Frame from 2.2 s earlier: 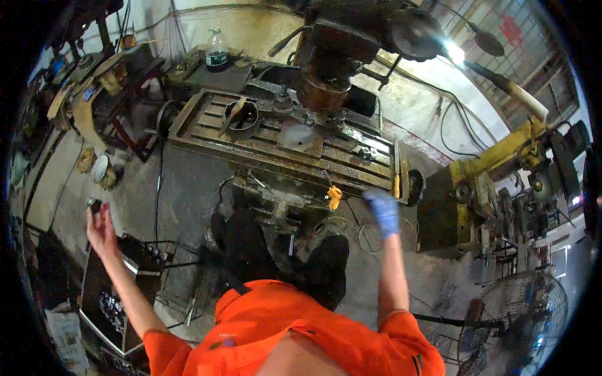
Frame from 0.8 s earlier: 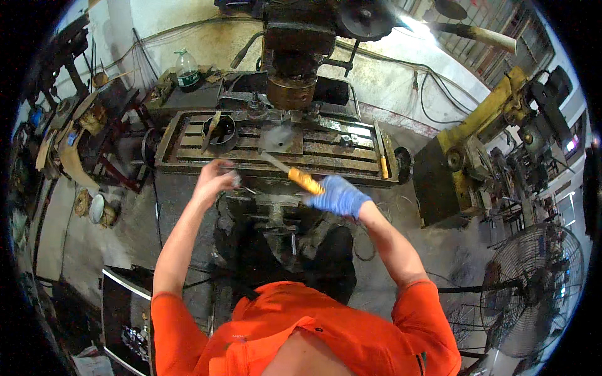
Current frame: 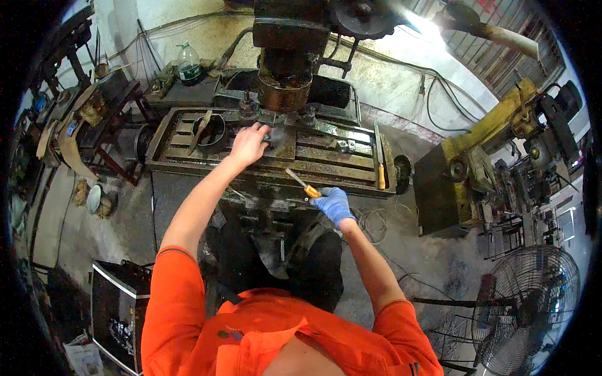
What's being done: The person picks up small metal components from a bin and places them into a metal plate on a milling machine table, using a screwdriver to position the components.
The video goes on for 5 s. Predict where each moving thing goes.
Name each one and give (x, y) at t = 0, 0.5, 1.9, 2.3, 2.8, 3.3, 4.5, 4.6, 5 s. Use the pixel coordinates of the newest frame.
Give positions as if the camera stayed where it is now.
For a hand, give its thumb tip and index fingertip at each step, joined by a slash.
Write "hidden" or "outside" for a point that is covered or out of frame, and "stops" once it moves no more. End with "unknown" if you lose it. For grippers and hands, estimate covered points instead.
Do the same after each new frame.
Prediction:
wooden-handled brush: (200, 131) (200, 131) (205, 120) (208, 123) (267, 122) (256, 129) (201, 132) stops
long machine feed lever: (501, 36) (501, 36) (444, 113) (455, 111) (447, 120) (436, 122) (445, 115) (448, 117) (465, 102)
small metal component: (267, 137) (278, 121) hidden hidden hidden hidden hidden hidden hidden
left hand: (265, 144)/(268, 131) (280, 130)/(279, 122) (219, 130)/(209, 114) (202, 136)/(203, 133) (262, 125)/(261, 121) (245, 131)/(245, 127) (110, 207)/(104, 191) (104, 216)/(97, 201) (108, 305)/(104, 301)
right hand: (311, 200)/(319, 192) (361, 204)/(364, 199) (482, 150)/(467, 141) (481, 140)/(472, 135) (481, 152)/(461, 141) (464, 154)/(452, 137) (478, 152)/(462, 138) (480, 153)/(463, 139) (495, 122)/(489, 108)

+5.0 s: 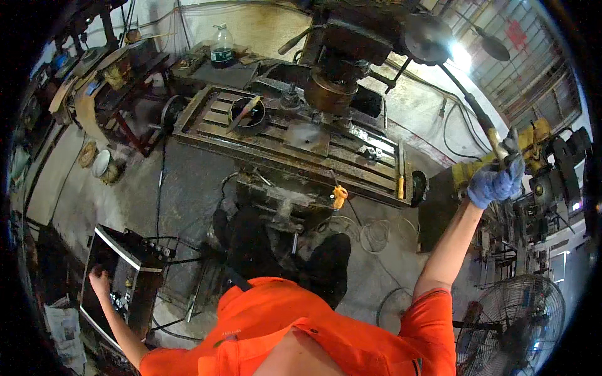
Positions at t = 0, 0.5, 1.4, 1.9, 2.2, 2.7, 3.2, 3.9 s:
yellow air blow gun with metal nozzle: (340, 196) (340, 196) (345, 185) (331, 144) (319, 168) (364, 186) (339, 192) (339, 195)
long machine feed lever: (493, 136) (525, 86) (530, 79) stops
small metal component: hidden hidden (81, 232) (120, 176) (162, 179) (306, 135) (306, 127) (310, 116)
left hand: (103, 271)/(99, 267) (127, 280)/(123, 277) (73, 233)/(78, 227) (111, 181)/(117, 173) (154, 169)/(160, 171) (313, 136)/(302, 137) (302, 132)/(303, 126) (308, 121)/(299, 111)
right hand: (514, 156)/(510, 144) (550, 104)/(551, 90) (337, 196)/(339, 191) (329, 159)/(337, 162) (322, 186)/(331, 188) (364, 208)/(369, 209) (334, 199)/(341, 201) (538, 122)/(535, 99)

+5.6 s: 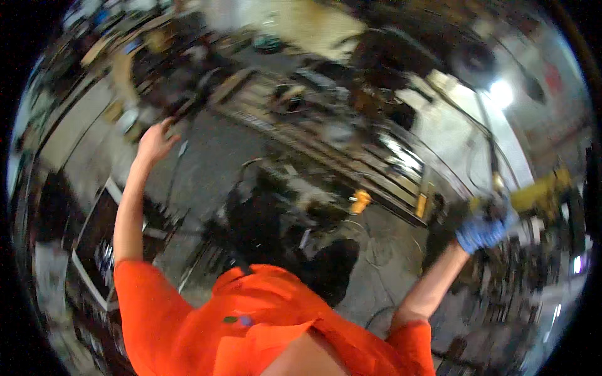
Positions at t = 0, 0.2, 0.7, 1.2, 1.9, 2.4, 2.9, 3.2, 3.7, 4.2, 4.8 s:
yellow air blow gun with metal nozzle: (360, 200) (360, 200) (360, 200) (360, 200) (360, 200) (360, 200) (360, 200) (363, 193) (362, 142) (298, 204) (363, 187)
long machine feed lever: (496, 177) (498, 186) (489, 180) (491, 173) (513, 175) (553, 140) (564, 130) stops
small metal component: hidden hidden hidden hidden (77, 212) (145, 126) (158, 135) (153, 147) (169, 143) (267, 160) (325, 145)
left hand: (175, 138)/(169, 120) (121, 177)/(112, 166) (109, 253)/(102, 249) (116, 252)/(114, 247) (75, 212)/(78, 207) (137, 124)/(142, 117) (146, 135)/(148, 135) (148, 143)/(149, 143) (163, 138)/(165, 138) (259, 152)/(261, 152) (325, 144)/(320, 142)
right hand: (495, 200)/(498, 194) (493, 200)/(500, 199) (485, 190)/(501, 195) (492, 199)/(501, 192) (531, 208)/(520, 202) (569, 158)/(578, 151) (356, 213)/(358, 214) (351, 201)/(359, 201) (357, 158)/(367, 164) (297, 221)/(313, 224) (357, 209)/(366, 214)

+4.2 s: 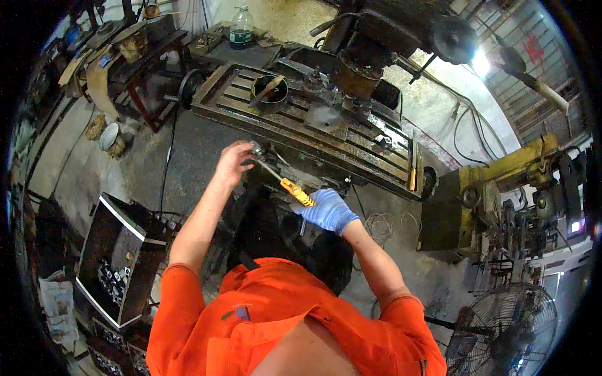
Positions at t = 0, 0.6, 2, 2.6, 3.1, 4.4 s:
yellow air blow gun with metal nozzle: (293, 190) (354, 166) (353, 180) stops
wooden-handled brush: (266, 90) (266, 90) (266, 90) (266, 90) (266, 90) (321, 102)
long machine feed lever: (543, 89) (543, 89) (539, 102) (495, 136) (495, 138) (489, 141)
small metal component: (256, 150) (311, 129) (335, 102) (332, 103) hidden hidden
left hand: (247, 144)/(249, 144) (312, 128)/(306, 126) (330, 106)/(323, 96) (329, 106)/(322, 94) (305, 98)/(300, 86) (314, 102)/(314, 99)
right hand: (295, 207)/(310, 208) (351, 187)/(360, 192) (562, 138)/(558, 119) (514, 171)/(502, 160) (512, 173)/(498, 162) (505, 175)/(490, 168)

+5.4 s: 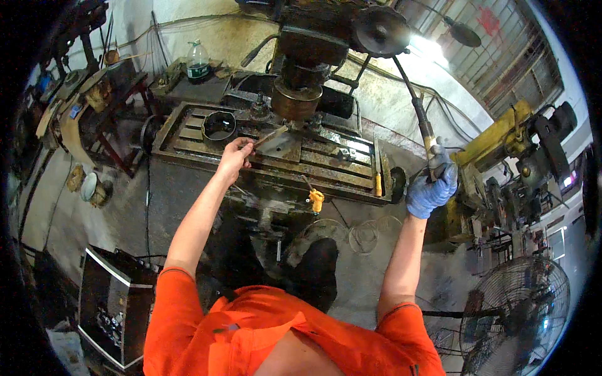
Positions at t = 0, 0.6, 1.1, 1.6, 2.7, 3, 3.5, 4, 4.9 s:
yellow air blow gun with metal nozzle: (316, 199) (316, 199) (316, 199) (316, 199) (312, 174) (296, 143) (263, 230) (249, 236) (246, 234)
wooden-handled brush: (265, 139) (278, 140) (284, 132) (259, 124) (213, 125) stops
long machine feed lever: (428, 137) (447, 130) (493, 118) hidden hidden (489, 58) stops
left hand: (251, 145)/(253, 143) (258, 144)/(260, 142) (267, 138)/(269, 135) (243, 133)/(245, 131) (145, 185)/(145, 177) (155, 190)/(153, 183) (209, 193)/(215, 196) (214, 204)/(219, 200) (127, 317)/(123, 312)
right hand: (448, 162)/(437, 167) (462, 156)/(460, 145) (523, 122)/(506, 107) unknown

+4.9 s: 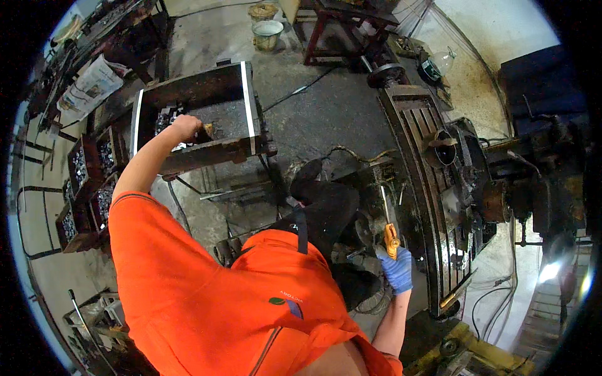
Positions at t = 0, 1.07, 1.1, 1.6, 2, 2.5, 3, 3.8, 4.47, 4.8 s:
yellow air blow gun with metal nozzle: (391, 238) (386, 245) (386, 244) (379, 245) (380, 210) (414, 246) (422, 255) (417, 259) stops
small metal component: hidden hidden hidden hidden (354, 127) (416, 188) (458, 203) (461, 198) stops
left hand: (191, 138)/(193, 132) (194, 133)/(191, 128) (195, 133)/(192, 129) (210, 115)/(208, 110) (353, 122)/(360, 118) (416, 188)/(426, 184) (451, 202)/(461, 200) (457, 198)/(460, 186) (456, 199)/(455, 189) (456, 199)/(455, 189)
right hand: (376, 252)/(381, 251) (373, 256)/(378, 257) (373, 256)/(378, 257) (370, 256)/(375, 255) (378, 227)/(384, 236) (415, 258)/(416, 263) (415, 254)/(419, 255) (488, 318)/(492, 314) (513, 364)/(516, 347) (508, 357)/(508, 344)

